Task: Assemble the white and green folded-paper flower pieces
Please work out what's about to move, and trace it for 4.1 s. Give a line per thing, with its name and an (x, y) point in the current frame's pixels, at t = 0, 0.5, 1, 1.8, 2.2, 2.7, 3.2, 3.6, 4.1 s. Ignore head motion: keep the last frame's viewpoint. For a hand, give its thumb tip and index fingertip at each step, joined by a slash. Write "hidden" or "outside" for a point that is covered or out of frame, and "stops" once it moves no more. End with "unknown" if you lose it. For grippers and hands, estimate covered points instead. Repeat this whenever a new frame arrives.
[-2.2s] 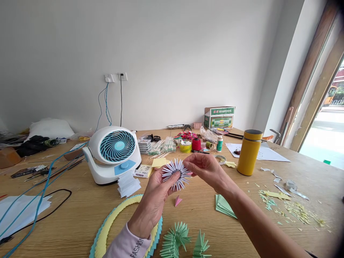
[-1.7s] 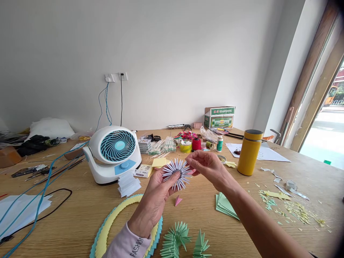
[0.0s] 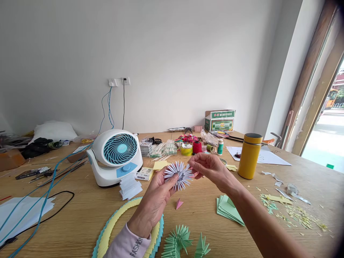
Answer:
right hand: (188, 161)/(190, 167) (192, 157)/(193, 162) (190, 160)/(190, 164) (192, 160)/(191, 165) (187, 169)/(188, 170) (185, 168)/(189, 173) stops

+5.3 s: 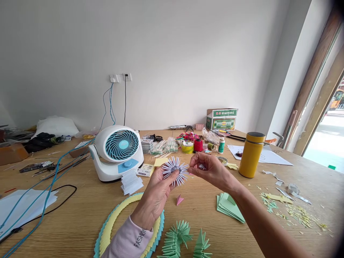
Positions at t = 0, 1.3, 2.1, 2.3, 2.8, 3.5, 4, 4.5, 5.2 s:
white folded-paper flower ring: (175, 172) (178, 173) (178, 173) (178, 173) (178, 173) (179, 174) (179, 174) (179, 174) (182, 178)
left hand: (183, 169)/(178, 164) (186, 171)/(182, 165) (185, 171)/(181, 165) (185, 171)/(181, 165) (186, 171)/(182, 166) (175, 172)/(177, 166) (175, 172)/(179, 166) (184, 171)/(183, 166) (188, 174)/(185, 167)

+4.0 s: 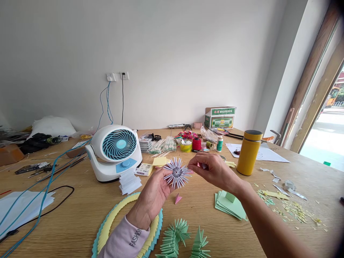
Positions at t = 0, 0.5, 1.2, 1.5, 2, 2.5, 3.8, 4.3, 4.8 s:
white folded-paper flower ring: (177, 173) (177, 173) (179, 177) (179, 177) (179, 177) (181, 179) stops
left hand: (173, 171)/(176, 165) (182, 170)/(181, 165) (186, 173)/(182, 166) (186, 173)/(183, 166) (185, 173)/(183, 166) (188, 174)/(185, 167) (188, 174)/(186, 168) (189, 174)/(186, 169) (187, 172)/(186, 169)

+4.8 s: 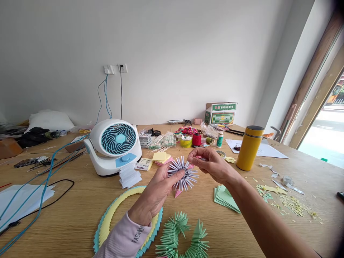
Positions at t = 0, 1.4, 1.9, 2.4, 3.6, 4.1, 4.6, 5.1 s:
small white folded-paper unit: (187, 164) (187, 165) (187, 164) (188, 161) (193, 154) (195, 156) stops
left hand: (188, 167)/(187, 164) (190, 168)/(186, 163) (186, 168)/(184, 157) unknown
right hand: (186, 158)/(191, 164) (186, 158)/(192, 164) (186, 158)/(191, 164) (188, 158)/(189, 162) (195, 149)/(201, 156) stops

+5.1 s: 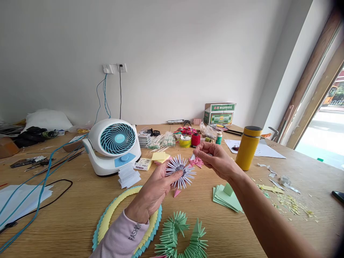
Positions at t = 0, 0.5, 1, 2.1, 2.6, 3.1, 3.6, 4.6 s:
small white folded-paper unit: (193, 157) (193, 157) (192, 157) (191, 156) (191, 156) (189, 155) (187, 155) (185, 154)
left hand: (187, 170)/(184, 162) (182, 161)/(182, 161) (173, 157)/(185, 160) (177, 159)/(181, 160) (180, 159)/(183, 160) (186, 167)/(184, 161) (187, 168)/(185, 161) (185, 165)/(185, 159)

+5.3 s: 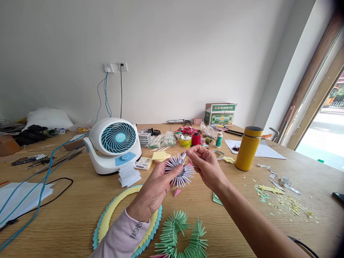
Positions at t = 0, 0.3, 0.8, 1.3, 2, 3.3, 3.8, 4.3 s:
small white folded-paper unit: (184, 156) (184, 157) (184, 157) (184, 157) (185, 158) (185, 161) stops
right hand: (187, 151)/(189, 157) (186, 152)/(187, 153) (186, 152)/(184, 153) (186, 152)/(185, 152) (186, 153)/(185, 155) (186, 156)/(185, 161) (185, 162)/(187, 165) (184, 158)/(184, 163)

